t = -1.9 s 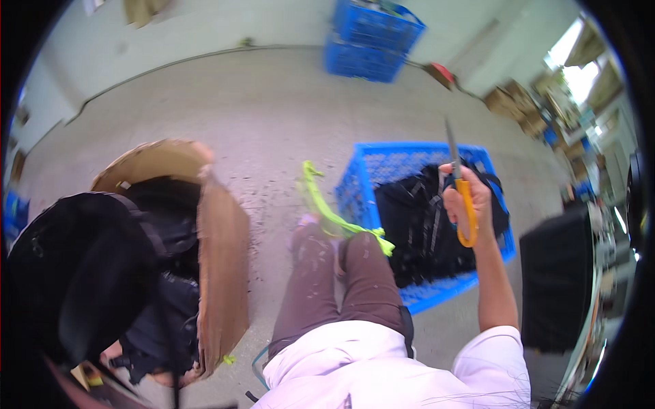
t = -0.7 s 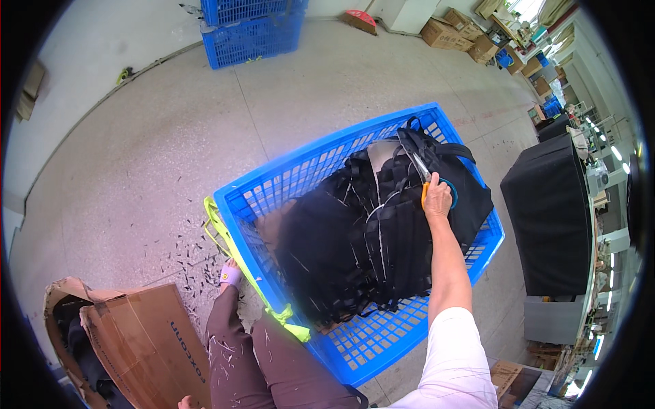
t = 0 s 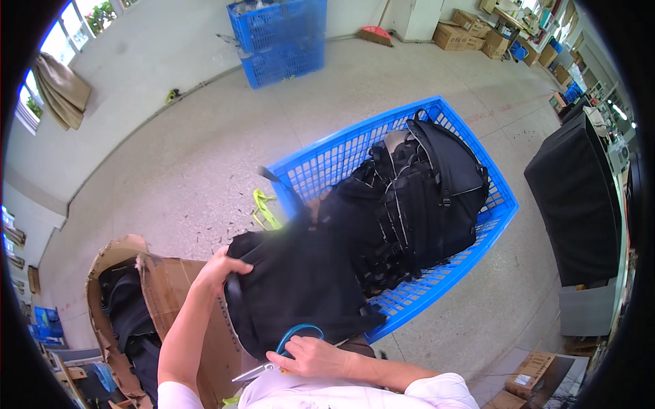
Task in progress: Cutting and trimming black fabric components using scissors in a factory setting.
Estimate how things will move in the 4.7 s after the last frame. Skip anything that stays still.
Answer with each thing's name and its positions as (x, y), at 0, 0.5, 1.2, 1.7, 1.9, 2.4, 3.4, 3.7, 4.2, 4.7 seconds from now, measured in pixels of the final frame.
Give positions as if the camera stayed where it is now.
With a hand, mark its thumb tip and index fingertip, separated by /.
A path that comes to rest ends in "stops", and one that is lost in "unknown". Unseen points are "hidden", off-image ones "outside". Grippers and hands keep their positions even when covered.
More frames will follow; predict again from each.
orange and teal scissors: (274, 365) (313, 272) (330, 362) (316, 384) (338, 368) (238, 322) (238, 309) (244, 304) (244, 288) (243, 293)
black backpack panel with straps: (297, 288) (182, 371) (202, 389) (215, 336) (208, 338) (198, 369) (187, 377) (186, 375) (198, 367) (218, 348)
left hand: (251, 266)/(256, 248) (141, 382)/(137, 359) (145, 312)/(140, 295) (146, 284)/(145, 278) (138, 289)/(137, 283) (163, 310)/(163, 295) (180, 314)/(181, 295) (190, 314)/(183, 281) (201, 305)/(186, 252) (160, 275)/(164, 291)
right hand: (286, 363)/(271, 353) (288, 322)/(292, 254) (327, 392)/(317, 362) (324, 392)/(314, 378) (327, 397)/(326, 360) (242, 357)/(228, 306) (246, 341)/(243, 306) (251, 335)/(248, 304) (249, 324)/(251, 282) (247, 341)/(233, 284)

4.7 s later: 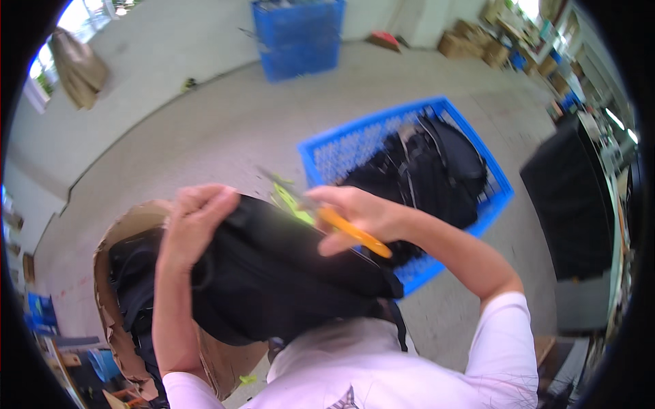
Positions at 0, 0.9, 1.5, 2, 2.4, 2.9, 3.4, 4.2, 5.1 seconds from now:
orange and teal scissors: (319, 210) (353, 186) (377, 240) (359, 241) (358, 241) (348, 235) (355, 230) (345, 223) (350, 232)
black backpack panel with straps: (281, 274) (242, 197) (284, 286) (286, 291) (287, 292) (286, 292) stops
left hand: (238, 192)/(235, 212) (179, 225)/(185, 210) (261, 265)/(258, 254) (265, 268)/(262, 256) (265, 270)/(262, 258) (267, 273)/(267, 258) (266, 276)/(263, 259) (229, 288)/(221, 272) (230, 287)/(223, 271)
right hand: (323, 253)/(303, 208) (320, 228)/(323, 179) (370, 280)/(373, 227) (361, 282)/(359, 231) (359, 277)/(359, 235) (350, 257)/(350, 227) (355, 265)/(348, 224) (351, 274)/(334, 214) (358, 262)/(352, 229)

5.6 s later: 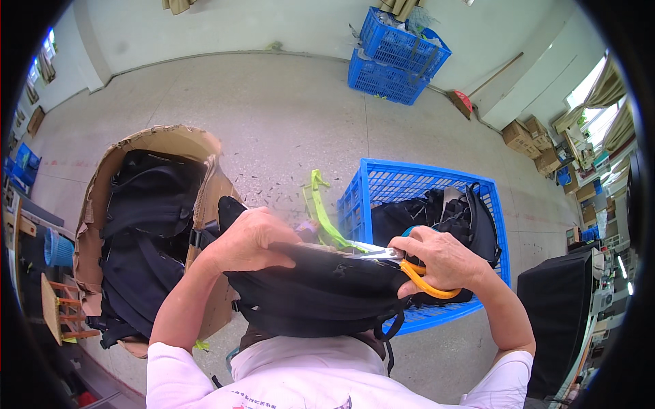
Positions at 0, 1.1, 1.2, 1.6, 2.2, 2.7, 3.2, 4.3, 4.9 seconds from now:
orange and teal scissors: (397, 257) (375, 265) (371, 265) (368, 271) (352, 272) (341, 270) (341, 275) (321, 273) (313, 271)
black backpack panel with straps: (312, 291) (292, 289) (292, 289) (289, 291) (282, 294) stops
left hand: (287, 265)/(297, 251) (235, 252)/(229, 238) (235, 252)/(229, 239) (234, 259)/(228, 247) (235, 267)/(228, 256) (236, 273)/(230, 263) (232, 274)/(229, 266) (234, 279)/(231, 272) (239, 278)/(235, 269)
right hand: (396, 300)/(394, 247) (376, 293)/(382, 266) (372, 296)/(377, 263) (369, 298)/(378, 271) (354, 302)/(363, 272) (346, 310)/(348, 268) (347, 308)/(347, 272) (321, 301)/(327, 270) (317, 298)/(320, 269)

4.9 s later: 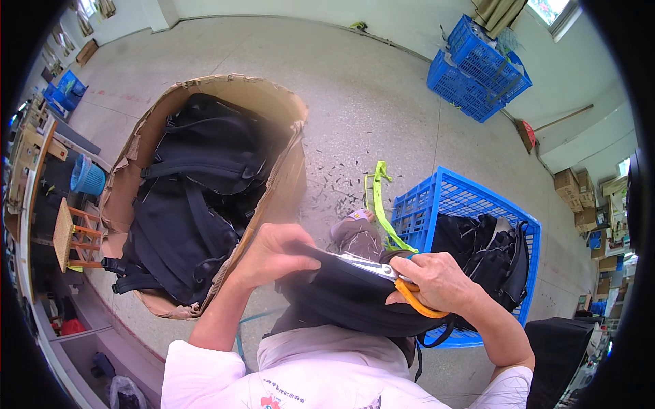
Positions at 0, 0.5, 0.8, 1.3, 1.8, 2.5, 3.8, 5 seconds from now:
orange and teal scissors: (392, 274) (396, 278) (400, 274) (377, 269) (494, 231) (459, 326) (443, 314) (482, 301)
black backpack panel with straps: (353, 294) (349, 293) (348, 294) (346, 297) (279, 260) (135, 212) (155, 218) (211, 158)
left hand: (314, 265)/(312, 254) (308, 260)/(310, 246) (310, 265)/(310, 251) (321, 268)/(321, 254) (183, 239)/(180, 220) (137, 135)/(142, 132) (181, 204)/(164, 182) (283, 256)/(287, 234)
right hand: (388, 302)/(400, 274) (389, 307)/(397, 276) (390, 305)/(396, 270) (373, 305)/(376, 263) (463, 259)/(472, 205) (447, 310)/(457, 302) (432, 315)/(441, 301) (475, 300)/(488, 299)

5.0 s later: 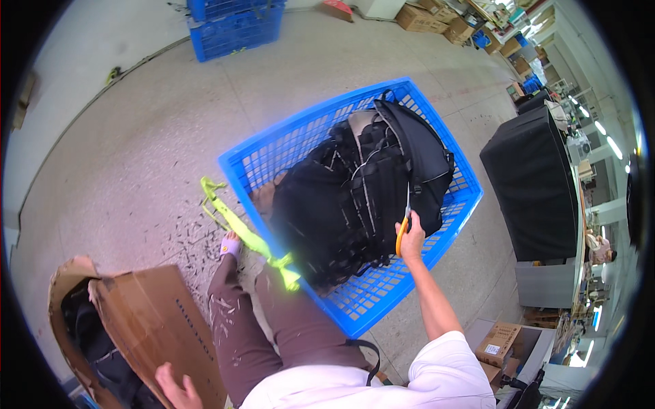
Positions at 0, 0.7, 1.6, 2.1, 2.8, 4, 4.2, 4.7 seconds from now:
orange and teal scissors: (405, 218) (409, 161) (310, 346) (277, 408) (283, 331) outside outside (387, 370)
black backpack panel with straps: (422, 151) (417, 139) (270, 262) (277, 353) outside (220, 401) outside outside
left hand: (185, 378)/(168, 365) (219, 389)/(215, 384) (136, 206)/(137, 194) (243, 294)/(224, 274) (230, 379)/(232, 367) (174, 365)/(168, 352) (155, 372)/(151, 359) outside/(111, 394)
right hand: (397, 223)/(411, 209) (413, 161)/(419, 159) (320, 361)/(299, 340) (288, 408)/(274, 405) (297, 345)/(274, 327) outside outside/(291, 407) outside/(362, 344)

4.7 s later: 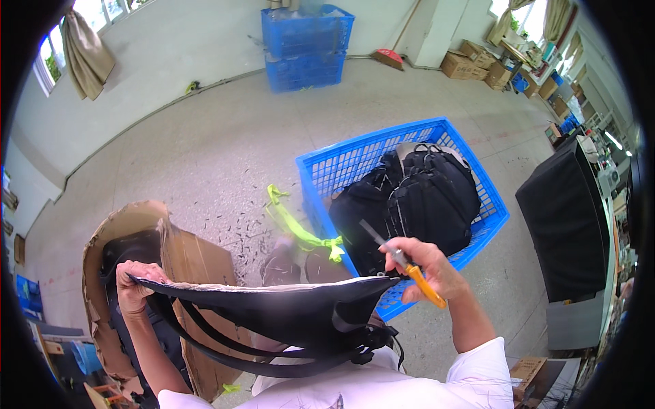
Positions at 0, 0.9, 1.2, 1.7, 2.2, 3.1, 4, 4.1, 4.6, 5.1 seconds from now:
orange and teal scissors: (404, 263) (353, 255) (333, 267) (308, 269) (295, 269) (289, 269) (285, 235) (292, 242) (290, 255) (271, 242)
black backpack panel with straps: (287, 312) (280, 306) (274, 309) (261, 311) (259, 311) (255, 314) (214, 285) (216, 281) (209, 285) (224, 286)
left hand: (151, 295)/(149, 279) (178, 281)/(173, 261) (180, 281)/(176, 265) (184, 285)/(181, 271) (191, 287)/(189, 272) (194, 291)/(195, 274) (166, 247)/(164, 226) (166, 250)/(163, 229) (174, 261)/(171, 243) (205, 262)/(205, 238)
right hand: (404, 306)/(387, 245) (370, 308)/(345, 249) (346, 316)/(330, 262) (315, 308)/(310, 265) (305, 304)/(297, 265) (296, 302)/(290, 265) (290, 276)/(279, 227) (296, 288)/(282, 231) (294, 289)/(284, 248) (281, 288)/(269, 234)

